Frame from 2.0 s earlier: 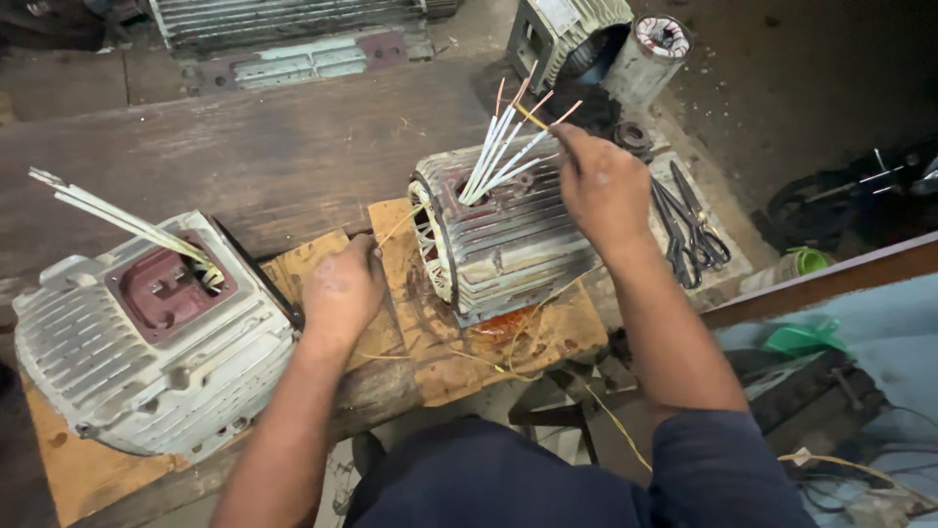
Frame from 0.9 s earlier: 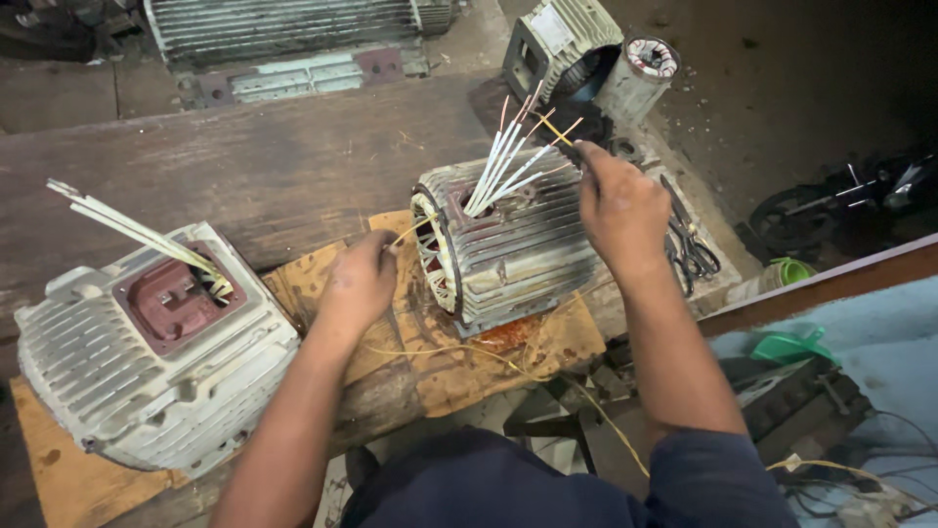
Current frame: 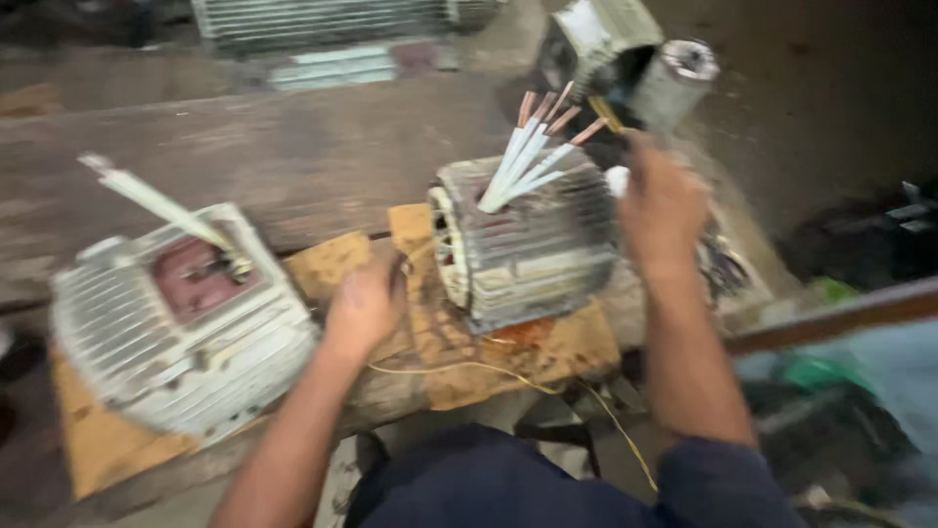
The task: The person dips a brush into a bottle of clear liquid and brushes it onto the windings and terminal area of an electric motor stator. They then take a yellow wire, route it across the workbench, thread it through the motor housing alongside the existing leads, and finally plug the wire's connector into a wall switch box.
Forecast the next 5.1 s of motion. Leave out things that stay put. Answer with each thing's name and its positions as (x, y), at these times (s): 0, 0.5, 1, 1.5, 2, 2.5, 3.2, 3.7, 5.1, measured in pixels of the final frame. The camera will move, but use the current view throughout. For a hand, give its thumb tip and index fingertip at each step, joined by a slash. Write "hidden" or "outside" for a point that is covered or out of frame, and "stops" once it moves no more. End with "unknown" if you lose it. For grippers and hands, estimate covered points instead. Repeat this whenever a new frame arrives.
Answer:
yellow test wire: (536, 387) (396, 465) (215, 527) (183, 508) (215, 474) (241, 468) (246, 453) (232, 465) (234, 514)
cream-sleeved motor leads: (164, 208) (164, 208) (164, 208) (164, 208) (175, 188) (195, 187) (175, 170) (180, 188) (159, 211)
left hand: (402, 270)/(401, 256) (48, 527)/(61, 507) outside outside (80, 373)/(100, 360) (115, 355)/(134, 345) (93, 365)/(113, 354) (103, 370)/(118, 362) (88, 424)/(112, 406)
right hand: (642, 165)/(642, 134) (563, 280)/(558, 259) (442, 315)/(443, 297) (377, 251)/(367, 236) (150, 165)/(180, 155) (244, 174)/(273, 177) (159, 170)/(184, 159) (182, 214)/(200, 209) (320, 251)/(317, 234)

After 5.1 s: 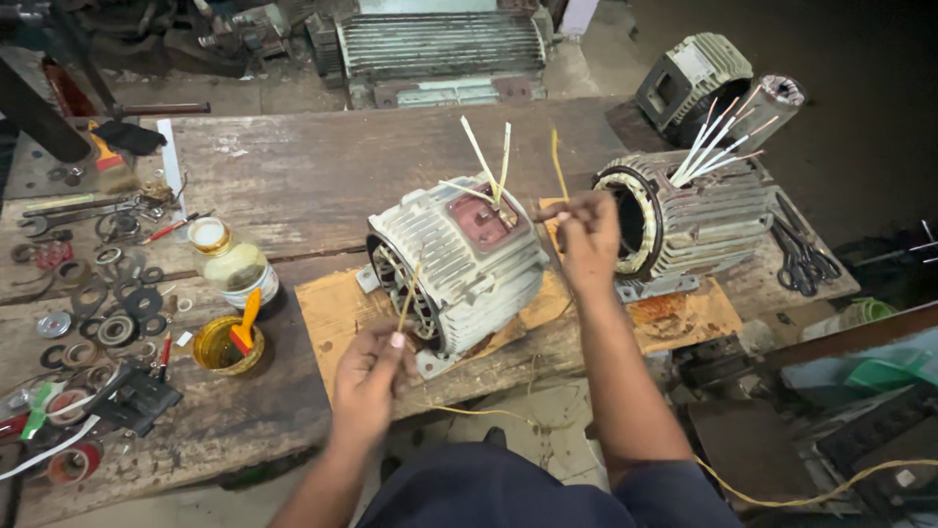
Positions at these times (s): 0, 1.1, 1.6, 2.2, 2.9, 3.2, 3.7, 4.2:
yellow test wire: (513, 415) (459, 423) (444, 442) (444, 431) (481, 410) (487, 400) stops
left hand: (395, 340)/(406, 330) (334, 311)/(345, 317) (364, 130)/(357, 126) (379, 126)/(364, 126) (373, 128)/(368, 126) (379, 128)/(372, 124) stops
right hand: (566, 215)/(572, 199) (476, 260)/(471, 236) (471, 258)/(468, 235) (471, 260)/(468, 236) (551, 210)/(553, 187) (552, 189)/(555, 167) (556, 185)/(558, 162) (562, 183)/(564, 162)

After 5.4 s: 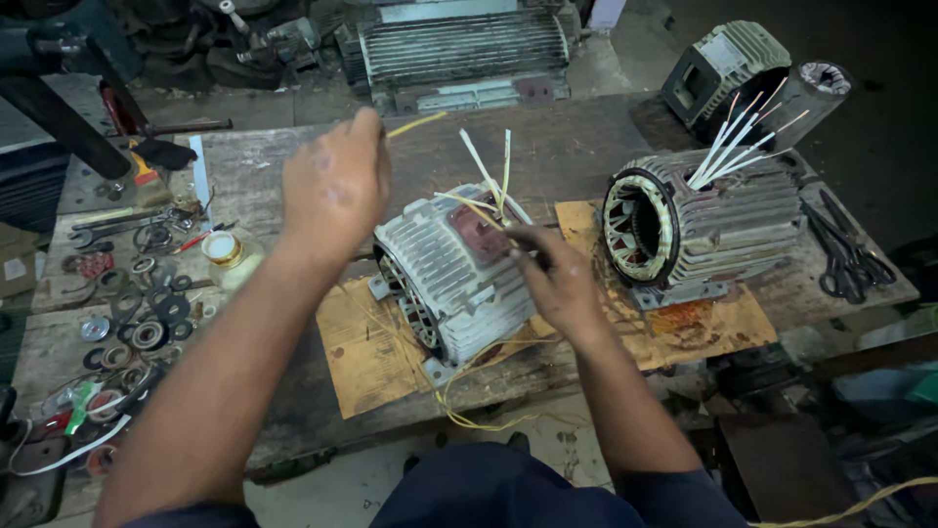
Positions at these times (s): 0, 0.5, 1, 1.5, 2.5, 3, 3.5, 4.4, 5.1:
yellow test wire: (472, 425) (497, 412) (501, 404) (495, 397) (449, 422) (469, 453) (522, 466) (501, 422) (466, 425)
left hand: (383, 139)/(370, 142) (368, 234)/(355, 237) (348, 233)/(339, 238) (349, 236)/(339, 238) (319, 359)/(320, 358) (392, 389)/(390, 397) (395, 373)/(393, 381) (405, 359)/(402, 365) (406, 359)/(402, 365)
right hand: (516, 253)/(512, 230) (575, 231)/(574, 212) (575, 206)/(576, 183) (574, 186)/(574, 167) (610, 306)/(607, 287) (612, 340)/(609, 321) (611, 330)/(606, 311) (536, 230)/(534, 213) (499, 255)/(494, 232)

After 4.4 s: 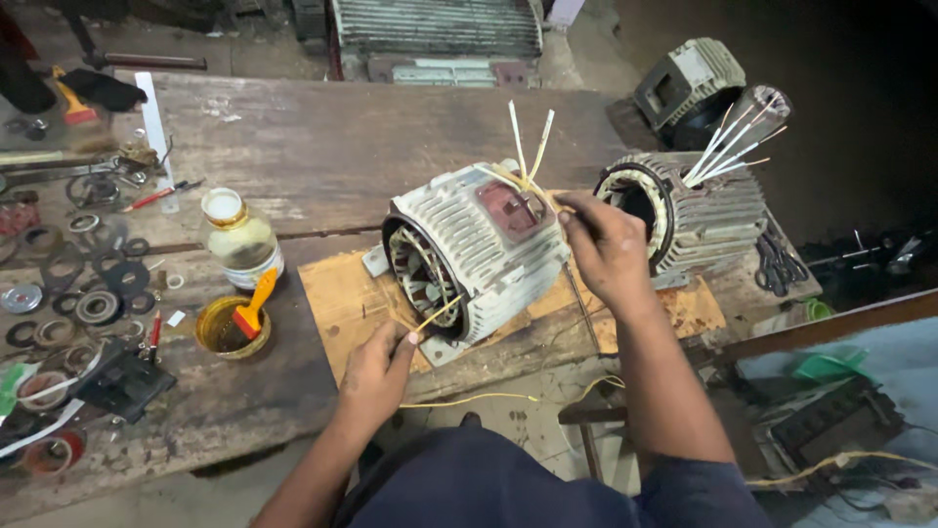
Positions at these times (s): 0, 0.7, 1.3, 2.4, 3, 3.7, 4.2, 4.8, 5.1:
yellow test wire: (520, 397) (483, 401) (507, 376) (515, 379) (521, 375) (506, 431) (480, 443) (541, 456) (542, 461)
right hand: (566, 212)/(564, 196) (524, 234)/(521, 212) (575, 149)/(574, 131) (619, 159)/(619, 141) (619, 161)/(620, 140) (639, 285)/(640, 269) (612, 301)/(612, 287) (609, 292)/(609, 278) (608, 291)/(608, 279)

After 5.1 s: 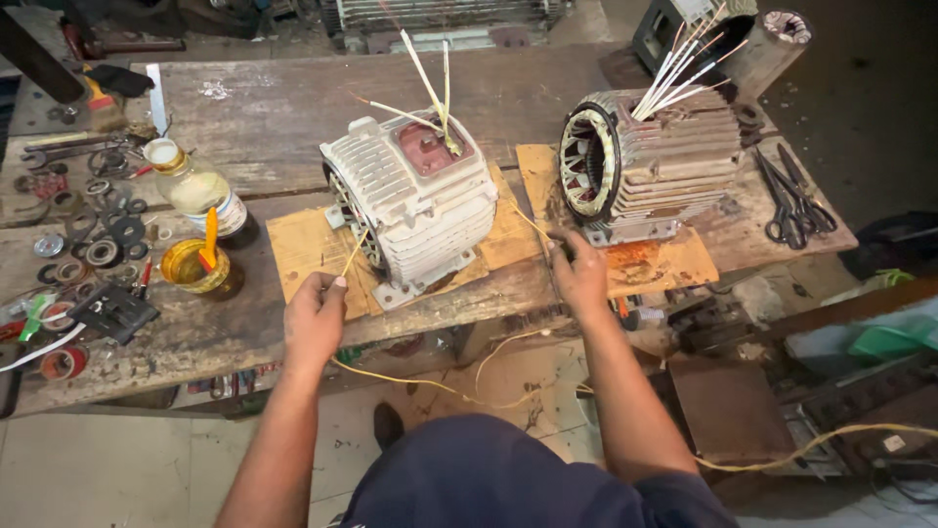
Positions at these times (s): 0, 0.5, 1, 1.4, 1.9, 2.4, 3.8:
yellow test wire: (478, 400) (482, 390) (475, 386) (578, 324) (781, 326) outside outside
left hand: (342, 279)/(341, 290) (340, 302)/(345, 310) (323, 329)/(320, 325) (565, 316)/(577, 309) (781, 326)/(794, 325) outside outside
right hand: (550, 233)/(551, 220) (577, 279)/(576, 268) (582, 313)/(583, 304) (590, 327)/(597, 320) (857, 371)/(865, 372) unknown

